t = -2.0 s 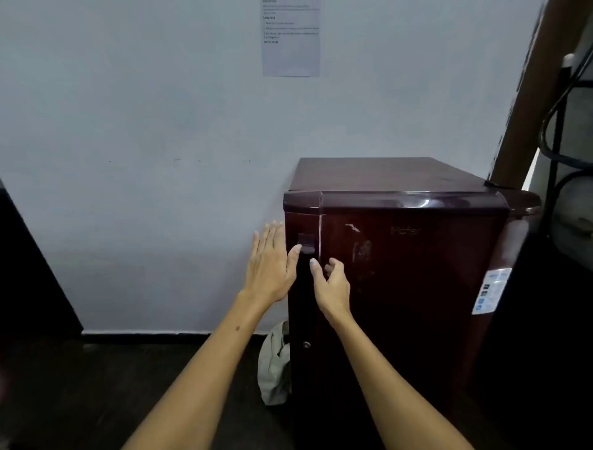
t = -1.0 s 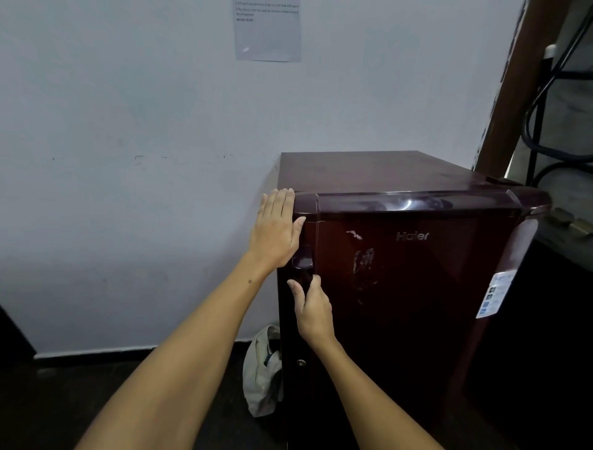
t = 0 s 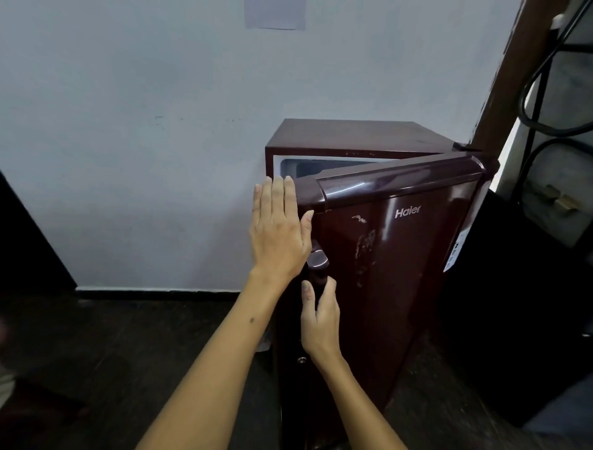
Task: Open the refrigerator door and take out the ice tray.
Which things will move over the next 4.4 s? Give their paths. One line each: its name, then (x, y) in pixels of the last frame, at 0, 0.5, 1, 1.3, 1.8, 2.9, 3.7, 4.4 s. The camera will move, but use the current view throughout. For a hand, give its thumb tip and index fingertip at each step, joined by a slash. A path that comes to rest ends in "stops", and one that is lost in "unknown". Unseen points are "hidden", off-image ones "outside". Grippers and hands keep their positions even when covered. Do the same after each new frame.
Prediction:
maroon refrigerator door: (375, 297) (437, 342) (485, 367) (552, 373) (527, 346) (550, 346) (558, 354) (558, 354)
left hand: (306, 208)/(285, 180) (402, 281)/(395, 238) (440, 318)/(436, 282) (457, 307)/(454, 273) (502, 332)/(505, 299) outside (411, 236)/(397, 223) (324, 187)/(316, 187)
right hand: (305, 280)/(307, 280) (442, 372)/(435, 341) outside outside (496, 343)/(529, 338) outside (483, 228)/(475, 223) (380, 189)/(388, 190)

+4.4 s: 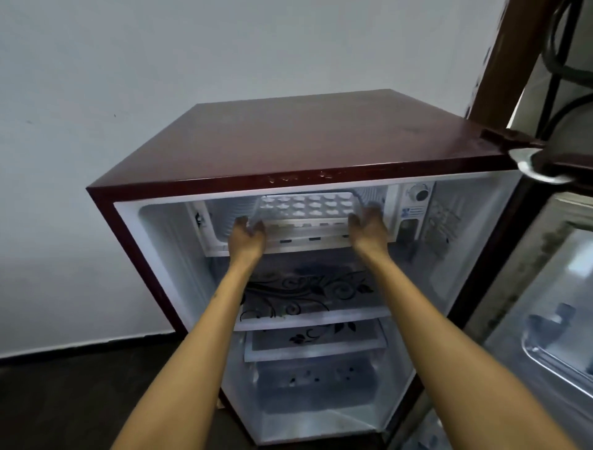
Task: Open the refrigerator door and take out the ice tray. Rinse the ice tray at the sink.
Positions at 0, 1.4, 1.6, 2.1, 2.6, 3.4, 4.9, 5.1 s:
white ice tray: (307, 207) (371, 350) outside hidden hidden hidden hidden hidden
left hand: (258, 222)/(249, 219) (268, 362)/(253, 333) outside unknown
right hand: (352, 212)/(364, 208) (497, 431)/(510, 376) outside unknown

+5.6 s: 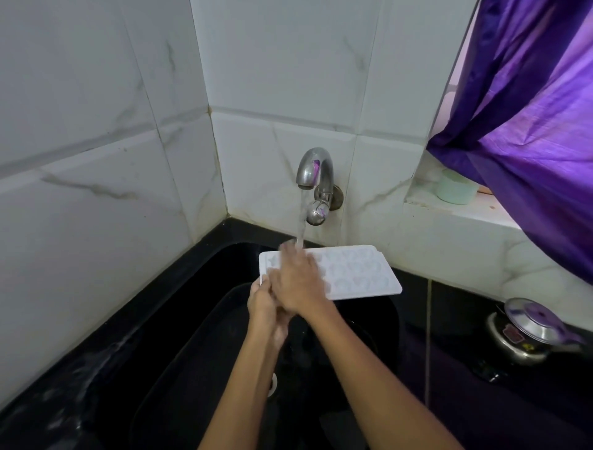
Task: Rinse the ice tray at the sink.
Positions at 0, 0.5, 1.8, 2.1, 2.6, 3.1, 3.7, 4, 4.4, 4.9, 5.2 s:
white ice tray: (329, 274) (327, 291) (316, 307) (323, 297) (324, 298) (313, 306) (305, 327) (318, 317) (344, 307) (318, 305) (293, 307)
left hand: (268, 278)/(279, 271) (265, 296)/(275, 289) (258, 316)/(272, 309) (270, 308)/(279, 297) (272, 302)/(278, 292) (253, 309)/(263, 296) (225, 311)/(248, 333) (257, 315)/(264, 313) (283, 291)/(295, 295) (260, 291)/(271, 296) (238, 298)/(247, 300)
right hand: (273, 265)/(286, 238) (275, 292)/(292, 264) (330, 325)/(321, 319) (271, 307)/(266, 289) (263, 297)/(272, 272) (262, 314)/(279, 280) (329, 315)/(359, 297) (364, 307)/(380, 300) (405, 313)/(411, 305) (381, 304)/(385, 296) (358, 302)/(359, 293)

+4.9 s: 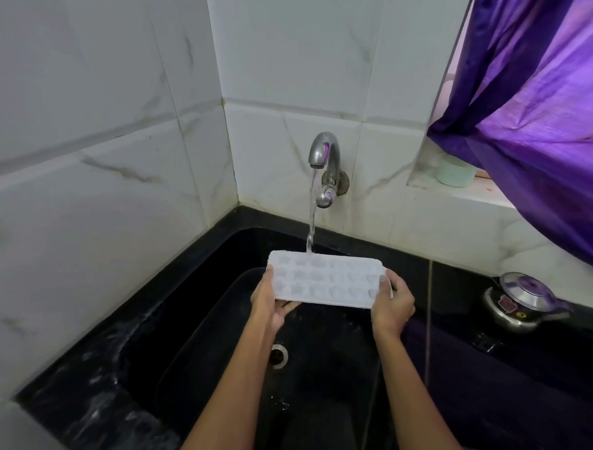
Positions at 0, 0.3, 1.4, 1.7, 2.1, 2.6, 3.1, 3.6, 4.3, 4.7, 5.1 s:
white ice tray: (327, 279) (304, 282) (278, 262) (304, 263) (316, 262) (311, 274) (302, 318) (320, 367) (310, 386) (313, 387) (314, 390)
left hand: (274, 267)/(283, 272) (253, 273)/(261, 276) (226, 263)/(232, 263) (255, 260)/(260, 261) (269, 258)/(276, 258) (256, 270)/(263, 268) (233, 320)/(246, 316) (227, 380)/(270, 366) (213, 403)/(249, 394) (215, 405)/(249, 398) (216, 408)/(251, 400)
right hand: (386, 278)/(388, 271) (364, 276)/(365, 269) (326, 245)/(325, 241) (324, 192)/(332, 200) (319, 188)/(323, 197) (328, 199)/(331, 213) (366, 285)/(346, 303) (394, 328)/(377, 345) (405, 358)/(365, 327) (403, 362)/(356, 332) (399, 363)/(355, 340)

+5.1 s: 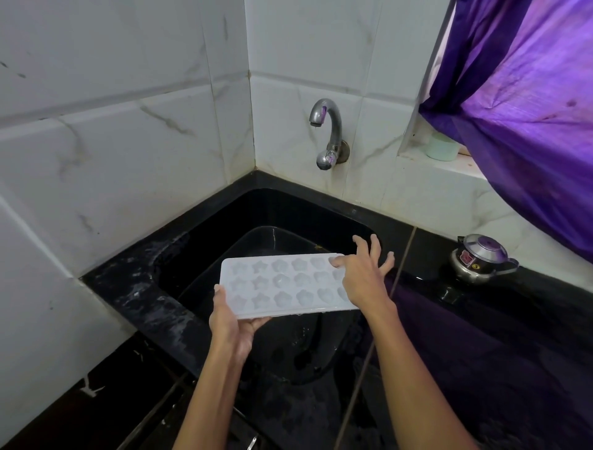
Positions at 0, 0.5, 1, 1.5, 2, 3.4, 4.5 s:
white ice tray: (293, 285) (295, 288) (295, 288) (300, 289) (298, 289) (304, 288) (310, 290)
left hand: (223, 283)/(247, 284) (224, 285)/(249, 285) (225, 285)/(250, 285) (231, 285)/(256, 286) (228, 285)/(252, 285) (234, 285)/(260, 286) (238, 286)/(265, 289)
right hand: (362, 280)/(331, 263) (353, 287)/(333, 268) (358, 283)/(341, 261) (354, 283)/(324, 269) (350, 287)/(325, 275) (339, 287)/(306, 266) (325, 285)/(292, 266)

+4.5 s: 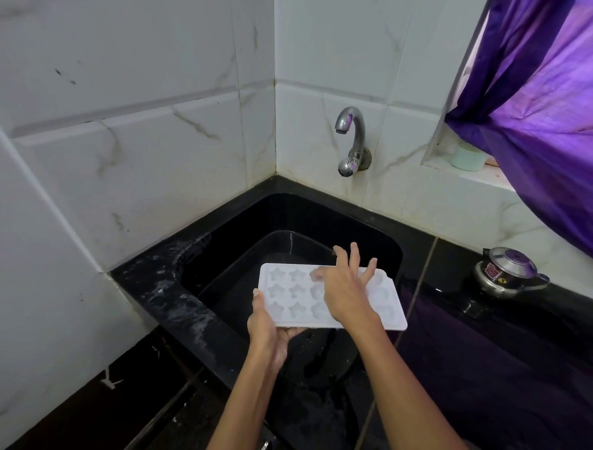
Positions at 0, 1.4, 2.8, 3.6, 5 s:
white ice tray: (331, 296) (338, 297) (331, 300) (306, 288) (302, 290)
left hand: (260, 288)/(286, 292) (265, 288)/(291, 292) (260, 291)/(286, 294) (238, 285)/(262, 287) (235, 288)/(258, 289)
right hand: (346, 291)/(313, 271) (320, 289)/(299, 272) (294, 292)/(274, 270) (385, 301)/(352, 276) (365, 305)/(330, 278)

